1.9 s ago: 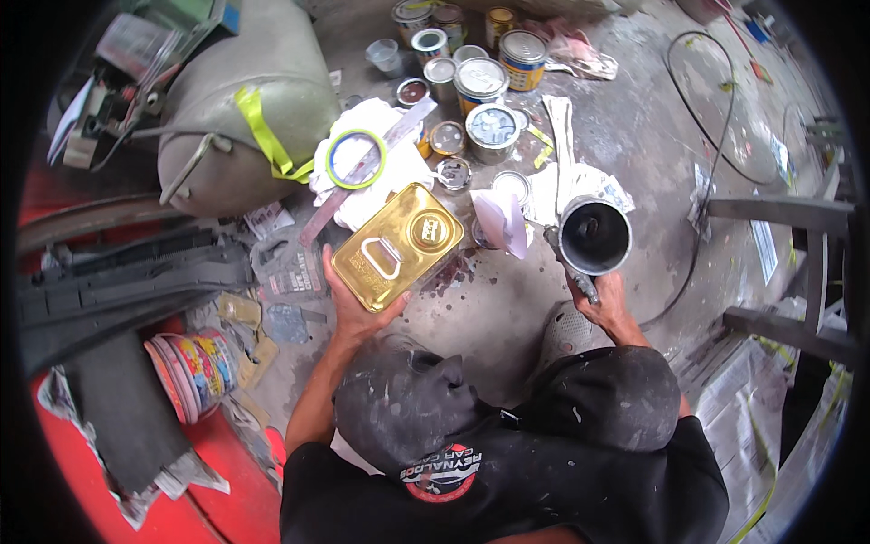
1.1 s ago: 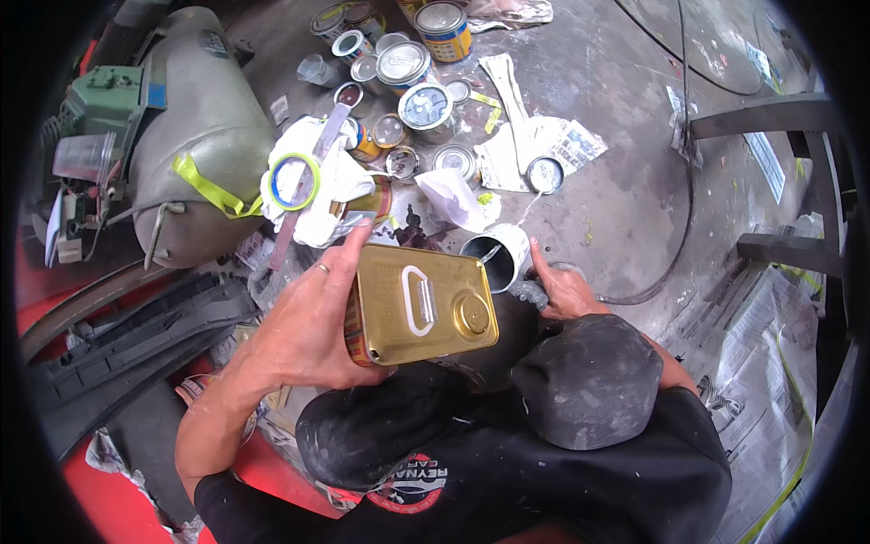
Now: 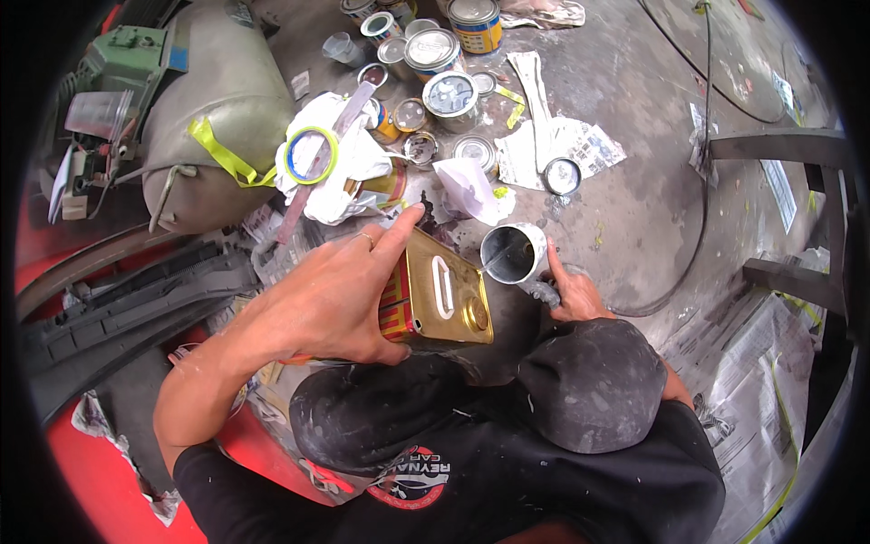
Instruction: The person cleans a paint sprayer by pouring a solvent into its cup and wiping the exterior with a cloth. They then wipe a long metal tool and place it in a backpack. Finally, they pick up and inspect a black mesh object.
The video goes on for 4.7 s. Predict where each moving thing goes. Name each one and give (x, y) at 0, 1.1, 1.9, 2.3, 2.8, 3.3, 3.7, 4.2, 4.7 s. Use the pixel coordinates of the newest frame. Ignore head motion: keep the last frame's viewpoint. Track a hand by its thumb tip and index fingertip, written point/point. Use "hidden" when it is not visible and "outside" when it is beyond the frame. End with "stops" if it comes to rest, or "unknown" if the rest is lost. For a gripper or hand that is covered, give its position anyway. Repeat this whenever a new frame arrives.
gold rectangular solvent can: (435, 288) (450, 298) (448, 294) (447, 291) (451, 289) (411, 266) (371, 231) (389, 241) (389, 241)
paint spray gun with metal cup: (518, 260) (525, 263) (527, 260) (527, 259) (526, 259) (540, 237) (573, 199) (630, 159) (638, 203)
left hand: (398, 348)/(407, 208) (409, 358)/(423, 219) unknown
right hand: (558, 303)/(552, 240) (556, 307)/(559, 246) (552, 309)/(560, 245) (553, 307)/(560, 244) (555, 308)/(559, 244) (548, 290)/(567, 228) (559, 256)/(597, 204) (594, 199)/(643, 176) (608, 224)/(625, 213)

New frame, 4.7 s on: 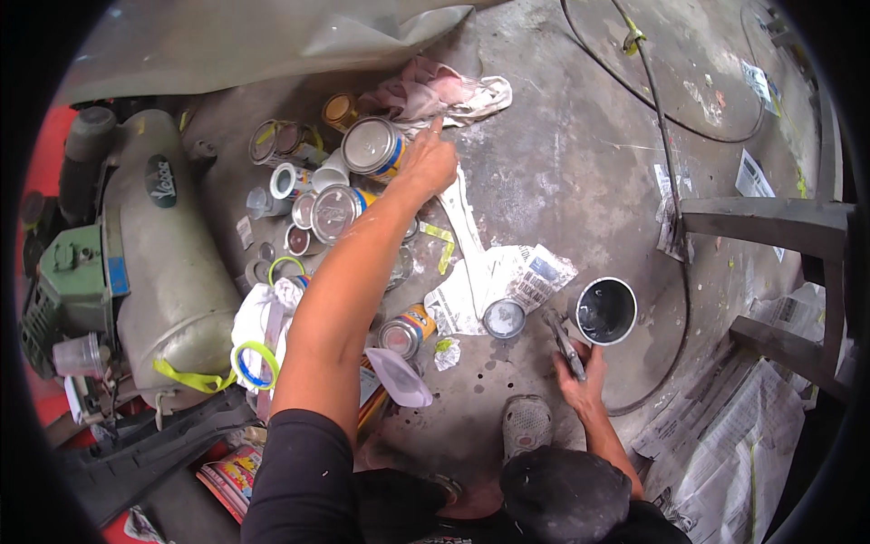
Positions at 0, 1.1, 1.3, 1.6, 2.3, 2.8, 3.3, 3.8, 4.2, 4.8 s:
paint spray gun with metal cup: (594, 320) (648, 318) (652, 325) (629, 334) (657, 307) (552, 278) (490, 318) (473, 340) stops
round spray cup lid: (504, 318) (504, 318) (504, 318) (504, 318) (518, 293) (474, 318) (454, 346) (479, 389) (519, 379) (484, 385)
pink stained rag: (438, 94) (535, 198) (641, 240) (732, 352) (527, 290) stops
left hand: (451, 160)/(444, 151) (560, 236)/(560, 212) (687, 305)/(717, 230) unknown
right hand: (558, 356)/(579, 335) (596, 344)/(622, 325) (599, 352)/(648, 328) (614, 350)/(671, 328) (607, 340)/(663, 320) (548, 342)/(581, 294) (513, 374)/(520, 323) (489, 410)/(495, 346) (546, 371)/(509, 328) (507, 374)/(482, 330)

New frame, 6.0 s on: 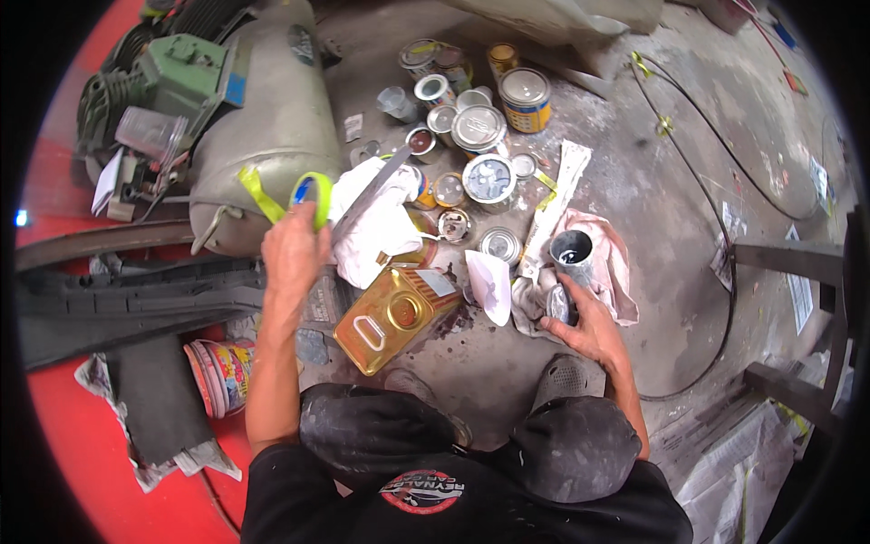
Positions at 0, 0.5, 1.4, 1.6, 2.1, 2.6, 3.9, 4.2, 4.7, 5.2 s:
gold rectangular solvent can: (391, 318) (391, 318) (391, 318) (391, 318) (391, 318) (391, 318) (373, 330) (327, 364) (336, 362) (398, 388)
round spray cup lid: (559, 306) (548, 319) (623, 287) (625, 278) (603, 282) hidden (604, 284) stops
yellow-green masking tape roll: (311, 200) (354, 170) (472, 121) stops
long flat metal mixing stick: (367, 197) (367, 197) (368, 209) (371, 204) (336, 200) (403, 169) hidden (496, 181) stops
white cloth: (374, 220) (374, 220) (374, 220) (374, 220) (374, 220) (374, 220) (368, 230) (404, 405) (471, 356) (503, 365)
left hand: (322, 227)/(311, 217) (383, 200)/(373, 184) (345, 252)/(329, 242) (345, 260)/(333, 246) (303, 253)/(312, 259) (420, 245)/(428, 236) (379, 375)/(315, 332) (339, 403)/(277, 368) (340, 403)/(292, 353) (368, 410)/(377, 352)
right hand: (545, 324)/(563, 276) (541, 339)/(559, 289) (622, 286)/(625, 256) (633, 261)/(628, 250) (578, 253)/(594, 228) (405, 201)/(414, 198) (362, 217)/(370, 211) (382, 448)/(387, 442) (470, 367)/(475, 368) (484, 337)/(481, 341)

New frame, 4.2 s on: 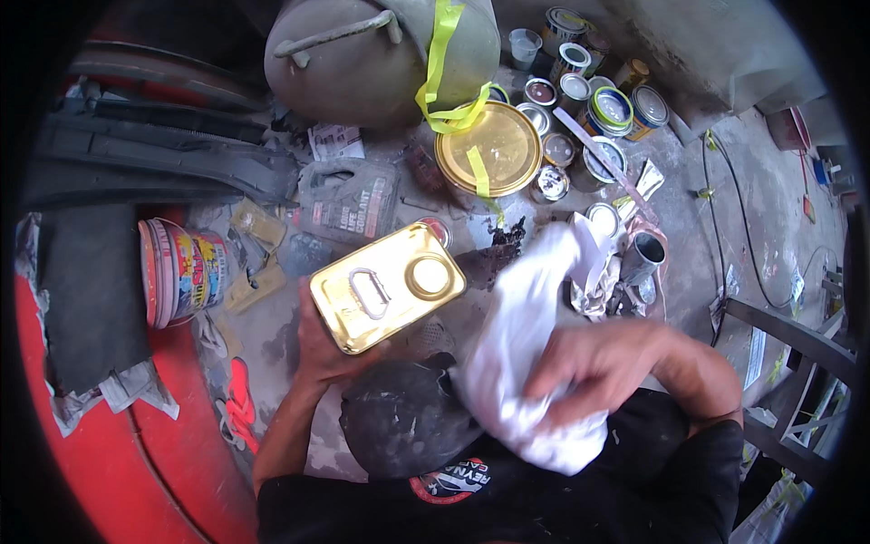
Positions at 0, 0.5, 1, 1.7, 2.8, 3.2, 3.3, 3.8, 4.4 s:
gold rectangular solvent can: (387, 287) (404, 288) (491, 337) (501, 313) (532, 316) (485, 234) (465, 243) (536, 273) (536, 273)
white cloth: (530, 356) (538, 317) (548, 334) (539, 340) (586, 341) (597, 342) (601, 331) (609, 335) (671, 336)
left hand: (383, 343)/(306, 278) (392, 344)/(335, 261) (436, 357)/(491, 287) (468, 339)/(532, 283) (483, 340)/(518, 264) (467, 283)/(426, 224) (455, 292)/(414, 236) (557, 172)/(579, 149) (580, 153)/(587, 143)
right hand: (546, 407)/(535, 400) (557, 328)/(554, 330) (557, 301)/(546, 305) (555, 340)/(536, 312) (601, 329)/(590, 319) (621, 325)/(610, 316) (630, 324)/(619, 313) (650, 342)/(637, 330) (715, 338)/(713, 317)

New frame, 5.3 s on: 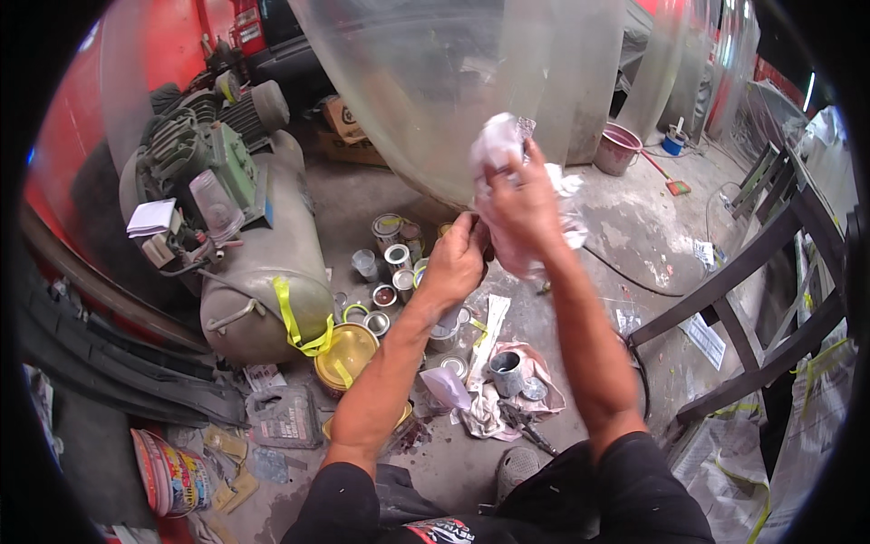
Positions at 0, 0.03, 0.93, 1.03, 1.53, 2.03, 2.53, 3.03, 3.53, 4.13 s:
long flat metal mixing stick: (484, 207) (476, 205) (431, 216) (448, 214) (405, 217) (483, 283) (492, 282) (436, 235) (435, 228) (454, 278)
white cloth: (517, 184) (494, 171) (515, 215) (473, 223) (414, 240) (493, 249) (502, 237) (479, 238) (460, 227) (474, 216)
left hand: (481, 226)/(488, 225) (475, 222)/(483, 218) (414, 255)/(415, 263) (434, 254)/(431, 259) (406, 255)/(406, 247) (474, 307)/(464, 311) (477, 310)/(470, 310) (421, 266)/(418, 274) (423, 262)/(419, 274) (449, 282)/(458, 292)
right hand: (500, 169)/(504, 154) (474, 175)/(483, 153) (541, 174)/(526, 171) (484, 177)/(478, 171) (388, 238)/(389, 243) (513, 199)/(514, 198) (539, 196)/(547, 199) (491, 204)/(494, 179) (485, 183)/(472, 180) (493, 179)/(516, 177)

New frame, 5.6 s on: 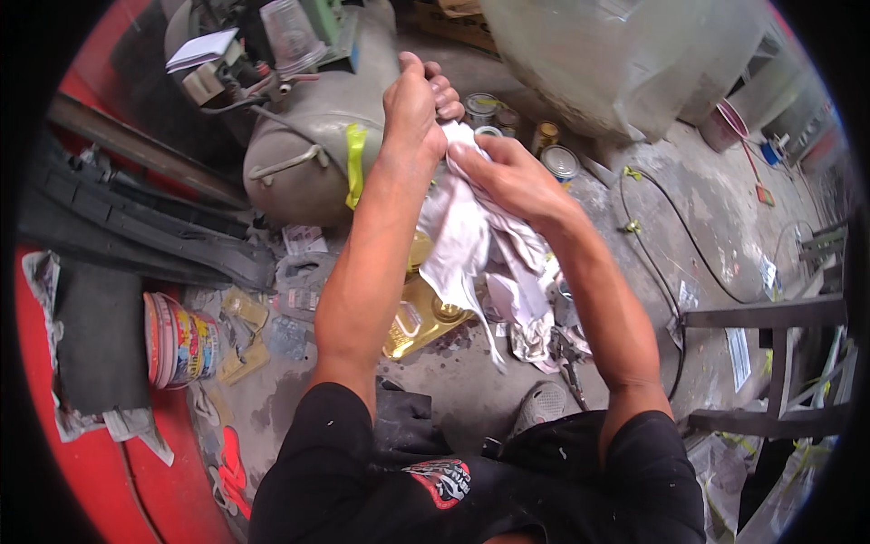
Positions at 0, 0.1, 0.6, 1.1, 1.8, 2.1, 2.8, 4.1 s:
long flat metal mixing stick: (458, 137) (438, 162) (391, 164) (450, 172) (447, 172) (565, 285) (636, 228) (597, 180)
white cloth: (476, 231) (476, 260) (536, 343) (466, 268) (495, 323) (525, 278) (617, 214) (698, 234)
left hand: (405, 51)/(436, 69) (332, 50)/(365, 58) (224, 58)/(258, 55) (323, 8)/(371, 23) (289, 25)/(337, 29) (543, 79)/(585, 122) (607, 250)/(594, 263) (576, 189)/(560, 224)
right hand: (450, 153)/(450, 171) (438, 191)/(445, 208) (523, 316)/(529, 315) (483, 266)/(486, 249) (511, 274)/(501, 277) (554, 205)/(536, 202) (671, 195)/(667, 192) (755, 228)/(737, 204)

